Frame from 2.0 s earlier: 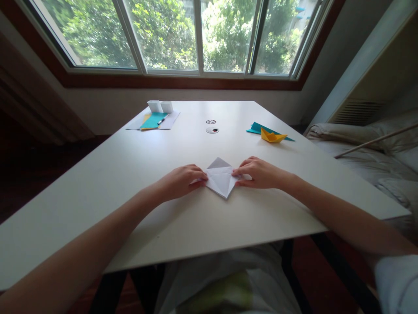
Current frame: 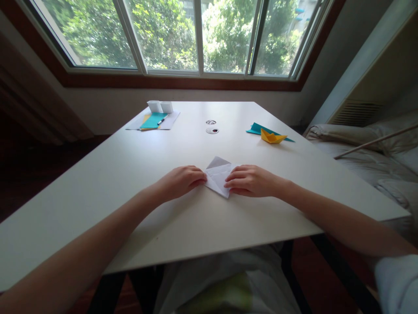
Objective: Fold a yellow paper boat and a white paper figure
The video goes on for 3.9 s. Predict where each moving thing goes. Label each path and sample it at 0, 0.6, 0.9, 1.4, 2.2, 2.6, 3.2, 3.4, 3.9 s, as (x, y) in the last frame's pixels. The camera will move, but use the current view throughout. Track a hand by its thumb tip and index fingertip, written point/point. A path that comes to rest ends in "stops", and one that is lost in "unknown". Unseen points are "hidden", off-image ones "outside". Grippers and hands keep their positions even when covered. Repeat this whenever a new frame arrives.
left hand: (204, 181)/(208, 184) (205, 182)/(208, 184) (211, 189)/(212, 180) (207, 174)/(212, 175) (210, 173)/(212, 174) (208, 172)/(209, 177) (202, 170)/(202, 175) stops
right hand: (232, 192)/(226, 190) (230, 191)/(228, 192) (227, 183)/(225, 184) (231, 184)/(224, 169) (232, 172)/(233, 174) (232, 170)/(233, 173) (238, 167)/(233, 169) (239, 171)/(232, 169) (235, 173)/(232, 171)

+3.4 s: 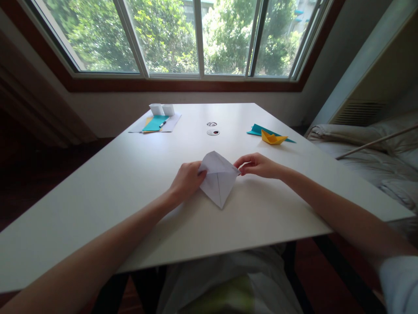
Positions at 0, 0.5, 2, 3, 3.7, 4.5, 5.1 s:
white folded origami paper: (218, 178) (217, 177) (230, 178) (224, 179) (224, 179) (226, 183) (223, 185)
left hand: (205, 171)/(204, 176) (205, 171)/(205, 175) (215, 178)/(219, 179) (209, 180)/(218, 178) (210, 167)/(214, 169) (214, 181)/(218, 175) (214, 179)/(216, 173)
right hand: (240, 172)/(233, 170) (237, 174)/(233, 172) (234, 168)/(239, 168) (230, 171)/(229, 162) (232, 174)/(238, 175) (231, 175)/(235, 176) (229, 176)/(236, 177)

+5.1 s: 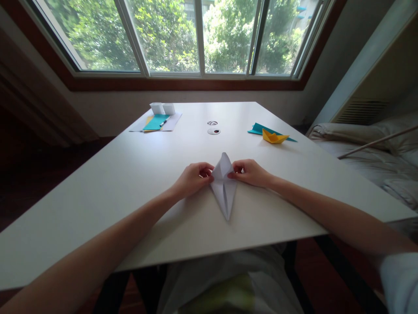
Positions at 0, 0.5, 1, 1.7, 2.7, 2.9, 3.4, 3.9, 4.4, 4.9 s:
white folded origami paper: (224, 184) (223, 184) (226, 180) (224, 179) (225, 176) (226, 176) (228, 176) (229, 180) stops
left hand: (215, 179)/(216, 172) (212, 178)/(216, 171) (216, 182)/(219, 184) (216, 201)/(224, 183) (214, 225)/(233, 201) (213, 221)/(232, 196) (220, 218)/(237, 205) (216, 175)/(221, 166) (224, 166)/(222, 169) (226, 153)/(224, 162)
right hand: (230, 176)/(237, 176) (230, 175)/(232, 176) (231, 174)/(231, 169) (232, 181)/(231, 180) (232, 186)/(231, 179) (231, 194)/(232, 179) (238, 168)/(239, 165) (234, 167)/(234, 168) (233, 168)/(232, 167) (231, 156)/(228, 157)

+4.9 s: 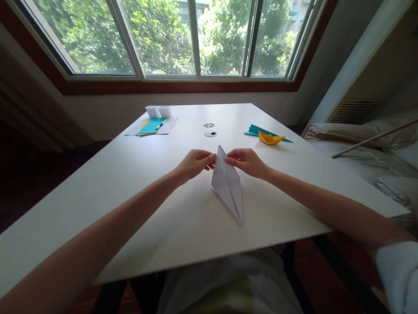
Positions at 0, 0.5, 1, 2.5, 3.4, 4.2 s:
left hand: (221, 158)/(220, 166) (221, 157)/(219, 160) (220, 152)/(220, 156) (216, 157)/(216, 158) (225, 198)/(225, 183) (226, 198)/(226, 184)
right hand: (226, 160)/(223, 161) (223, 157)/(223, 160) (221, 157)/(221, 158) (220, 165)/(224, 167) (226, 178)/(214, 172) unknown

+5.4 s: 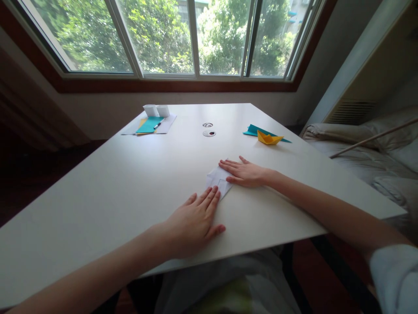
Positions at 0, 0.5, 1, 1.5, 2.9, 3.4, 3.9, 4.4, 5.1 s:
white folded origami paper: (218, 182) (218, 184) (219, 180) (222, 184) (217, 176) (223, 170) (220, 165) (210, 161) (218, 173)
left hand: (224, 225)/(220, 195) (211, 248)/(217, 210) (209, 218)/(223, 209) (214, 184)/(221, 183) (210, 176)/(207, 166) (208, 160)/(211, 156) (215, 171)/(207, 162) (209, 166)/(200, 156) (204, 174)/(206, 174)
right hand: (227, 180)/(218, 165) (226, 180)/(218, 163) (227, 179)/(220, 162) (228, 179)/(220, 166) (224, 180)/(219, 161) (220, 169)/(216, 164) (226, 164)/(224, 159) (223, 172)/(226, 156) (232, 168)/(226, 164)

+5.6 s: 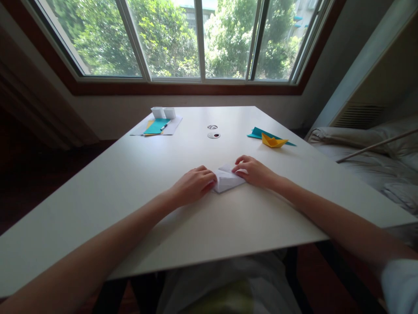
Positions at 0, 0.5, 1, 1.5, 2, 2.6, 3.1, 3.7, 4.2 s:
left hand: (214, 184)/(220, 184) (214, 193)/(226, 197) (213, 182)/(210, 179) (218, 193)/(217, 181) (217, 186)/(217, 183) (211, 174)/(213, 174) (212, 174)/(213, 175) (211, 175)/(213, 176) (212, 172)/(214, 175)
right hand: (238, 173)/(232, 174) (238, 176)/(229, 175) (236, 183)/(231, 179) (235, 182)/(232, 178) (235, 180)/(231, 181) (231, 180)/(229, 168) (233, 169)/(236, 174) stops

